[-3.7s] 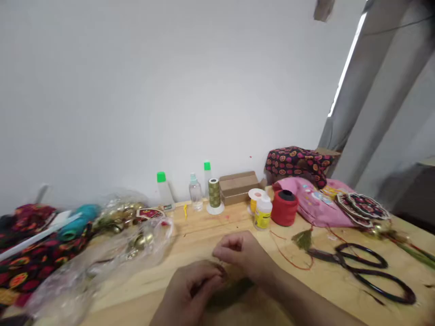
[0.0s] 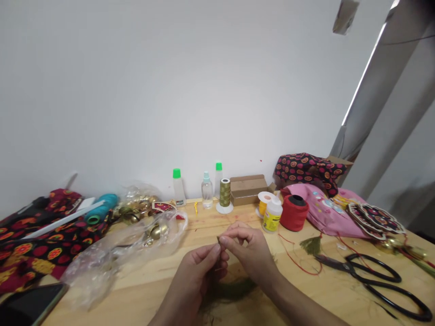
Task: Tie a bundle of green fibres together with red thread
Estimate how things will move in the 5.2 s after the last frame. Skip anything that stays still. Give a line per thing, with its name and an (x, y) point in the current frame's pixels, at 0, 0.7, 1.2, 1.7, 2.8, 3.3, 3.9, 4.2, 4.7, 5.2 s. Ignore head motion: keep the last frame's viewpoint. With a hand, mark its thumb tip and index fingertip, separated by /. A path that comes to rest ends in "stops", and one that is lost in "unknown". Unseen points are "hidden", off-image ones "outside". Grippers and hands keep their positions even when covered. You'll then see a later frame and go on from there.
bundle of green fibres: (213, 270) (212, 266) (209, 266) (200, 265) (217, 268) (197, 263) (214, 267) (218, 265) (215, 268) (214, 268)
left hand: (223, 246)/(227, 256) (217, 244)/(219, 250) (215, 242)/(216, 250) (201, 239)/(202, 234) (225, 248)/(225, 263) (195, 234)/(195, 230) (226, 244)/(228, 249) (228, 248)/(231, 257) (225, 242)/(224, 256) (224, 241)/(224, 256)
right hand: (222, 238)/(219, 242) (238, 226)/(233, 235) (230, 239)/(229, 246) (277, 201)/(273, 201) (228, 252)/(224, 255) (257, 215)/(256, 221) (230, 254)/(231, 261) (229, 250)/(229, 255) (228, 250)/(226, 247) (230, 247)/(229, 251)

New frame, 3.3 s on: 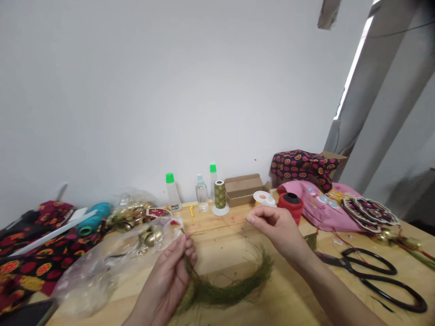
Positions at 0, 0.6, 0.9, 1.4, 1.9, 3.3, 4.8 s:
bundle of green fibres: (190, 270) (207, 273) (212, 271) (208, 274) (207, 274) (211, 273) (217, 273)
left hand: (188, 240)/(188, 236) (219, 249)/(222, 253) (222, 252)/(224, 261) (218, 246)/(218, 260) (217, 245)/(218, 260) (219, 247)/(217, 265) (222, 255)/(219, 276)
right hand: (249, 217)/(248, 223) (223, 259)/(224, 266) (222, 255)/(223, 259) (221, 254)/(219, 252) (224, 251)/(223, 255) (222, 255)/(217, 254) (226, 250)/(229, 257)

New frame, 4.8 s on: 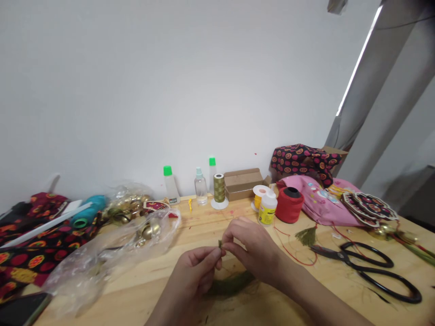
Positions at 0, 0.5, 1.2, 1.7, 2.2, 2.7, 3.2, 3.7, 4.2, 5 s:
bundle of green fibres: (216, 266) (216, 268) (217, 269) (216, 270) (216, 270) (216, 269) (217, 269) (216, 268) (205, 268) (201, 262)
left hand: (221, 248)/(218, 269) (220, 249)/(217, 268) (223, 253)/(219, 271) (217, 253)/(218, 263) (216, 252)/(218, 264) (216, 252)/(215, 262) (221, 256)/(223, 265) (223, 250)/(220, 271) (205, 250)/(205, 263) (197, 252)/(195, 267)
right hand: (225, 244)/(228, 251) (229, 232)/(229, 238) (218, 244)/(218, 254) (220, 250)/(214, 257) (220, 244)/(218, 251) (220, 248)/(211, 247) (220, 248)/(222, 260) (220, 239)/(217, 250) (233, 223)/(219, 251) (224, 252)/(219, 259)

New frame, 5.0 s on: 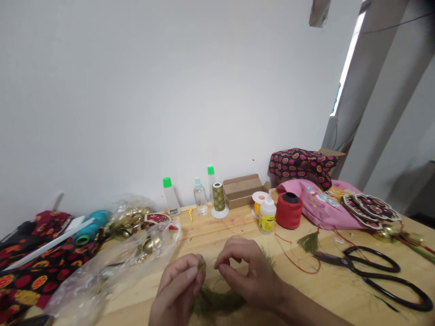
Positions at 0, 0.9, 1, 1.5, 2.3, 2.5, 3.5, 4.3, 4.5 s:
right hand: (223, 265)/(218, 273) (216, 267)/(208, 270) (217, 266)/(211, 272) (224, 254)/(216, 255) (228, 260)/(221, 260) (226, 267)/(220, 263) (226, 266)/(221, 269) (224, 266)/(219, 270) (220, 266)/(215, 273)

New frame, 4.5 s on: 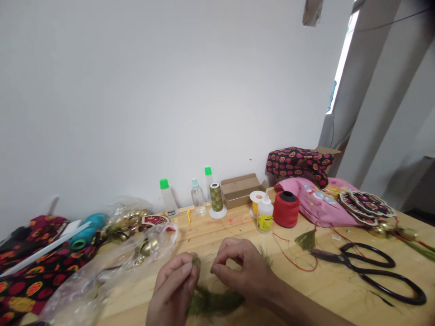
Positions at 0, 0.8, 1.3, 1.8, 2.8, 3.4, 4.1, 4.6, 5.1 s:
bundle of green fibres: (195, 275) (198, 275) (198, 271) (204, 271) (224, 264) (216, 267) (215, 267) stops
left hand: (190, 262)/(190, 277) (193, 264)/(192, 278) (197, 260)/(193, 269) (203, 264)/(199, 272) (227, 248)/(229, 246) (219, 249)/(225, 252) (218, 249)/(223, 256) (218, 249)/(223, 256) (216, 247)/(221, 253)
right hand: (217, 267)/(212, 274) (222, 258)/(215, 265) (210, 263)/(198, 256) (213, 255)/(210, 264) (224, 239)/(221, 252) (226, 237)/(221, 236) (227, 237)/(225, 240) (228, 237)/(226, 238) (229, 230)/(225, 229)

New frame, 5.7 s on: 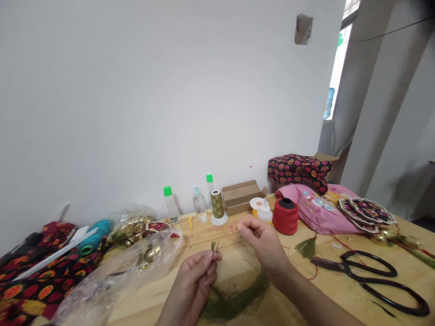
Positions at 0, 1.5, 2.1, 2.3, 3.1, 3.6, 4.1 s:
bundle of green fibres: (212, 273) (215, 276) (215, 276) (216, 276) (217, 279) (218, 280) (217, 277)
left hand: (214, 253)/(219, 257) (215, 255)/(219, 256) (218, 254)/(223, 257) (218, 254)/(224, 255) (221, 255)/(229, 253) (223, 257)/(228, 258) (221, 255)/(225, 256)
right hand: (238, 224)/(239, 232) (224, 238)/(220, 244) (222, 247)/(217, 259) (222, 247)/(218, 258) (222, 253)/(219, 266) (222, 253)/(219, 264) (219, 247)/(220, 261)

